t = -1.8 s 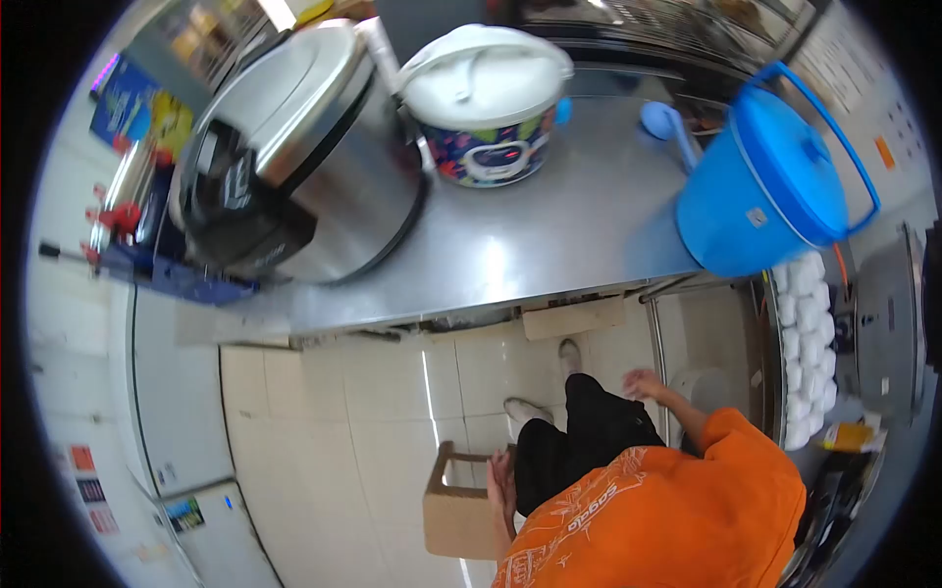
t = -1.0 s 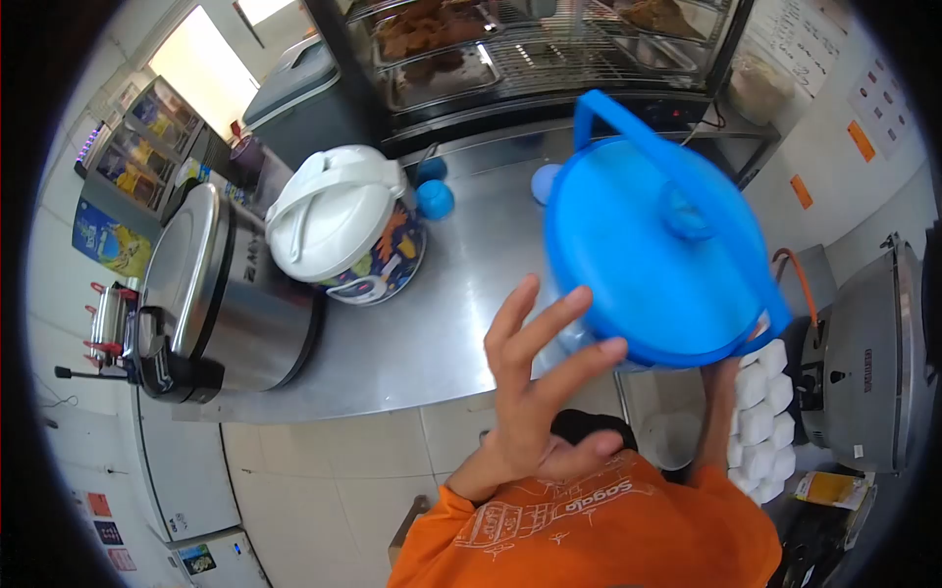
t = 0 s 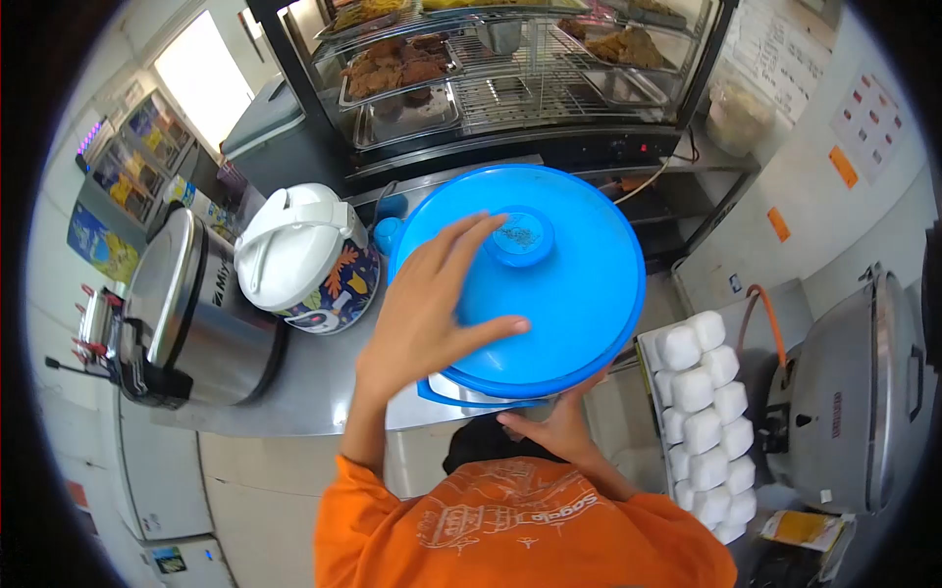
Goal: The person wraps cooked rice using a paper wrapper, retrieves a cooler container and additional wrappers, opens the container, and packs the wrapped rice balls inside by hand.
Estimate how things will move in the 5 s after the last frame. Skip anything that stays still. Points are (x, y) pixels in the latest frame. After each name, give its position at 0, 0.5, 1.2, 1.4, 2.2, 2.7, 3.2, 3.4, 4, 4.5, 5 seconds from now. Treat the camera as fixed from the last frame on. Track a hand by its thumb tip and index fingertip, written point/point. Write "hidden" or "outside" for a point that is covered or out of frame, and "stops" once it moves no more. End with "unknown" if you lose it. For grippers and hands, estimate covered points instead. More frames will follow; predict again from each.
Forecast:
blue cooler bucket: (515, 316) (524, 348) (516, 295) (517, 295) (526, 302) stops
blue cooler lid: (518, 276) (517, 179) (506, 133) (505, 131) (470, 137) stops
wrapped rice ball: hidden hidden hidden hidden hidden (481, 300) (483, 304) (461, 283) (389, 330) (419, 335) (419, 335)
wrapped rice ball: hidden hidden hidden hidden hidden hidden hidden hidden hidden (508, 302) (353, 315)
left hand: (510, 305)/(493, 231) (520, 153)/(520, 96) (515, 192)/(548, 211) (523, 186)/(558, 207) (120, 484)/(95, 433) (127, 407)/(122, 397) (373, 322)/(359, 273) (402, 333)/(364, 244) (389, 322)/(365, 316) (391, 318)/(368, 302) (350, 338)/(329, 301)
right hand: (502, 419)/(594, 349) (514, 416)/(570, 347) (513, 404)/(590, 350) (510, 412)/(578, 348) (562, 272)/(572, 272) (452, 311)/(466, 278) (474, 309)/(460, 264) (447, 283)/(412, 213) (550, 343)/(522, 329) (527, 306)/(502, 286) (376, 282)/(380, 258)

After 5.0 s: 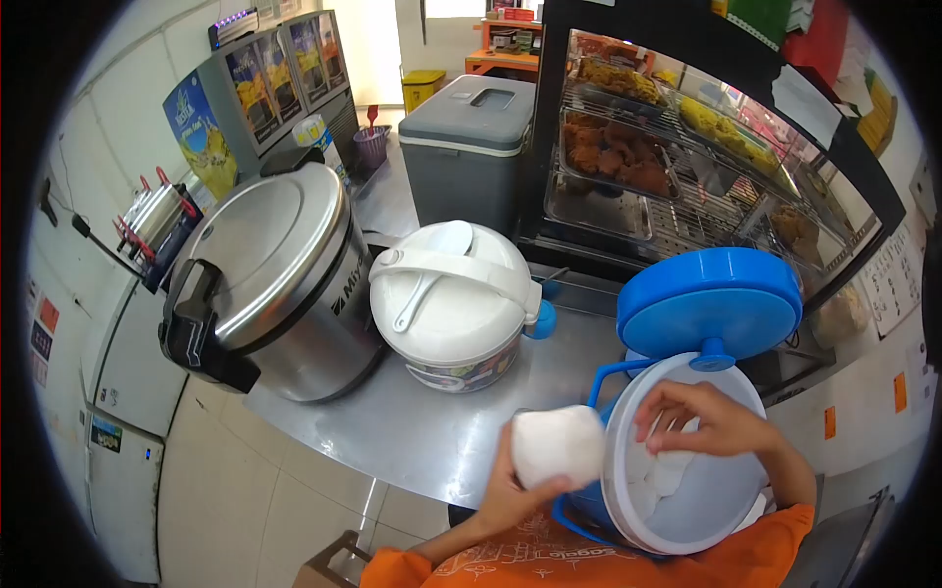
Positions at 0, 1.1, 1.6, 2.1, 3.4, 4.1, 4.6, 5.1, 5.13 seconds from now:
wrapped rice ball: (558, 447) (483, 431) stops
wrapped rice ball: hidden hidden (606, 445) (437, 442) (448, 411) stops
wrapped rice ball: hidden hidden hidden hidden (684, 435) (469, 466) (440, 455) stops
left hand: (568, 482)/(535, 421) (532, 445)/(519, 407) (591, 489)/(566, 410) (443, 445)/(410, 433) (456, 430)/(449, 397) (465, 473)/(465, 451) (447, 462)/(418, 444) (480, 465)/(459, 430) (496, 475)/(478, 435)
right hand: (651, 463)/(639, 426) (637, 498)/(614, 459) (632, 489)/(629, 409) (627, 466)/(611, 448) (690, 460)/(685, 445) (626, 493)/(619, 478) (675, 447)/(648, 433) (692, 458)/(688, 422) (695, 464)/(694, 425)

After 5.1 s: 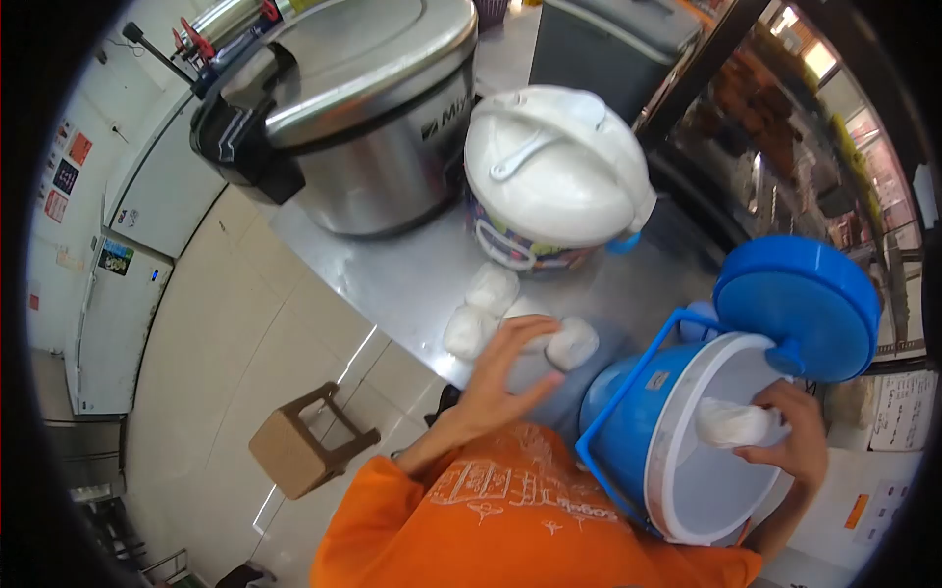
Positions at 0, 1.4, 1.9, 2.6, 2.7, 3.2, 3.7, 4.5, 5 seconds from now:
wrapped rice ball: (736, 423) (515, 370) (511, 370) stops
wrapped rice ball: hidden hidden (609, 442) (553, 380) (549, 374) (550, 391) stops
wrapped rice ball: hidden hidden hidden hidden hidden (680, 448) (678, 443) (497, 324) (516, 314)
left hand: (558, 385)/(557, 331) (519, 372)/(514, 340) (641, 525)/(682, 398) (577, 395)/(583, 371) (570, 391)/(579, 368) (640, 406)/(649, 364) (660, 477)/(692, 396) (501, 337)/(489, 306) (514, 323)/(509, 286)
right hand: (742, 456)/(758, 417) (673, 443)/(663, 387) (704, 461)/(738, 421) (651, 477)/(641, 429) (647, 480)/(634, 429) (690, 474)/(671, 434) (726, 500)/(738, 433) (694, 403)/(684, 379) (752, 488)/(773, 405)

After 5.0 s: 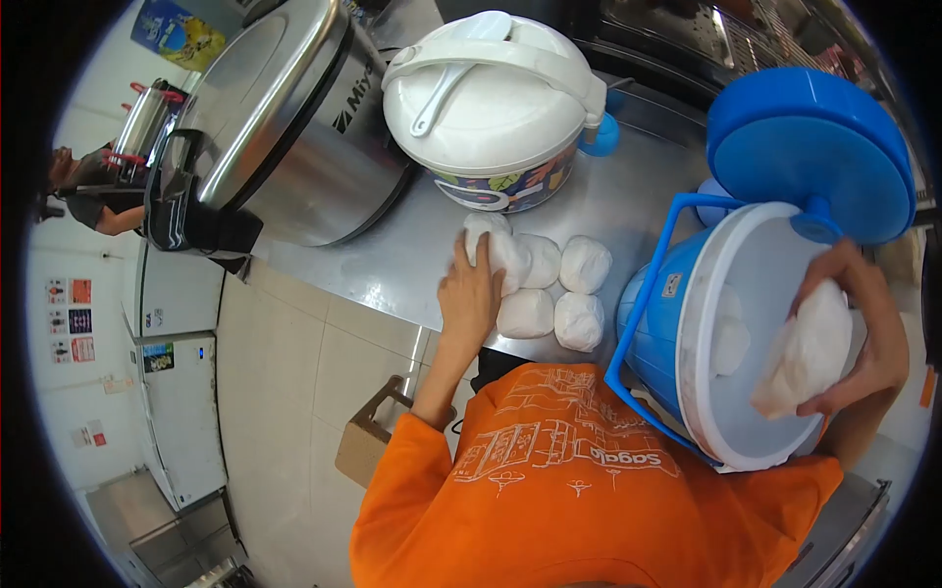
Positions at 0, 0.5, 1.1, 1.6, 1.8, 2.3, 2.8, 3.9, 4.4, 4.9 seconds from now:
wrapped rice ball: (807, 350) (585, 287) (561, 288) stops
wrapped rice ball: hidden hidden hidden (741, 333) (771, 363) (439, 261) (437, 244) (435, 226) stops
wrapped rice ball: hidden hidden hidden hidden hidden hidden hidden (488, 298) (426, 293) (427, 292)
left hand: (504, 268)/(485, 233) (606, 298)/(576, 233) (564, 283)/(567, 257) (647, 319)/(655, 285) (698, 397)/(720, 303) (440, 265)/(417, 247) (439, 240)/(419, 227) (493, 294)/(458, 236) (421, 291)/(402, 281) (463, 270)/(432, 239)
right hand: (804, 411)/(810, 296) (741, 312)/(757, 261) (729, 345)/(707, 322) (758, 353)/(750, 320) (794, 401)/(786, 336) (746, 305)/(736, 278) (684, 298)/(667, 290) (756, 318)/(759, 302) (730, 316)/(709, 291) (789, 365)/(763, 306)

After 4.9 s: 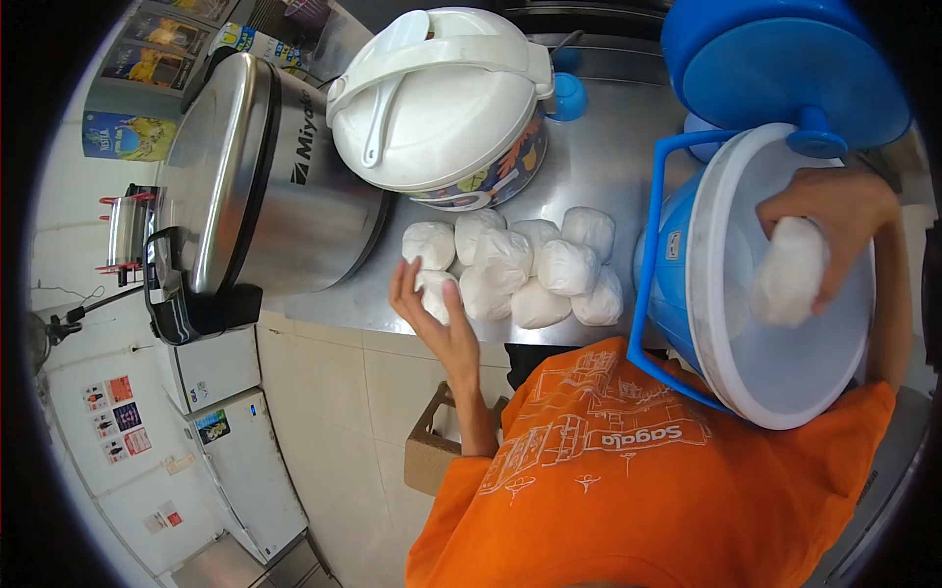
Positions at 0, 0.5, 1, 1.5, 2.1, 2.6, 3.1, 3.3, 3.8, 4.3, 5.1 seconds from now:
wrapped rice ball: (790, 272) (482, 305) (438, 264) stops
wrapped rice ball: hidden hidden hidden hidden (519, 292) (393, 304) stops
wrapped rice ball: hidden hidden hidden hidden hidden (732, 303) (743, 279) (749, 267) (681, 356) (359, 287) hidden
left hand: (453, 286)/(416, 263) (506, 337)/(412, 254) (447, 269)/(410, 254) (482, 255)/(441, 226) (524, 331)/(443, 238) (392, 301)/(365, 295) (389, 291)/(367, 285) (494, 280)/(473, 253) (678, 417)/(655, 274) (363, 281)/(335, 284) (367, 274)/(353, 270)
right hand: (818, 309)/(777, 246) (773, 283)/(768, 251) (695, 314)/(667, 271) (718, 312)/(688, 267) (743, 271)/(758, 225) (750, 320)/(723, 279) (745, 333)/(720, 297) (759, 301)/(728, 250) (731, 435)/(732, 302) (781, 358)/(781, 283) unknown

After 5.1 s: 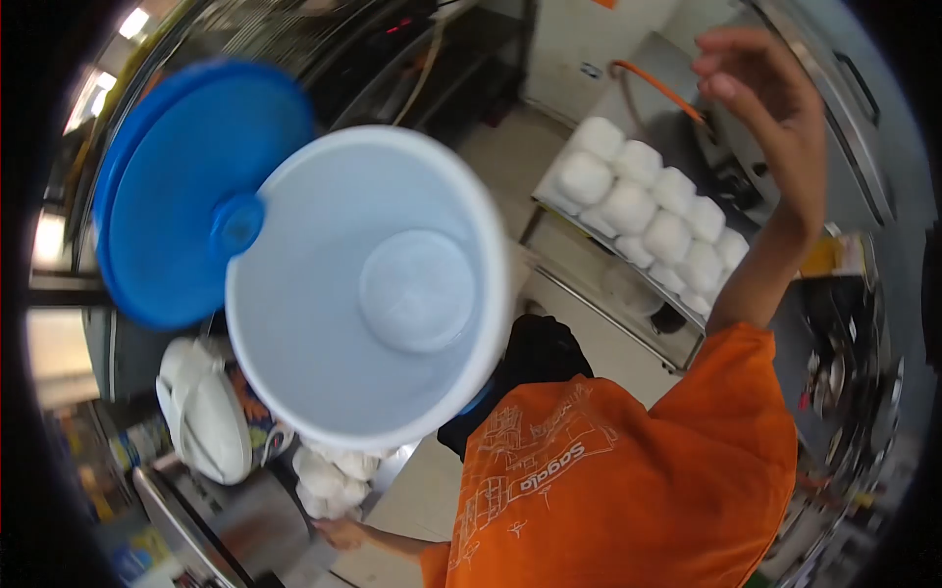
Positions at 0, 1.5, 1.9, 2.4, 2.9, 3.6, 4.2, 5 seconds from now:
wrapped rice ball: hidden (753, 209) (263, 401) (231, 369) hidden hidden (406, 335) (406, 335)
left hand: (310, 511)/(306, 516) (354, 464)/(311, 408) (245, 505)/(188, 417) (239, 462)/(171, 438) (389, 448)/(359, 429) (370, 440)/(356, 425) (374, 451)/(383, 412) (384, 467)/(387, 419)
right hand: (711, 93)/(703, 60) (774, 234)/(756, 205) (260, 482)/(155, 436) (214, 470)/(166, 373) (406, 326)/(388, 284) (374, 321)/(355, 283) (756, 221)/(761, 223) (701, 265)/(705, 266)

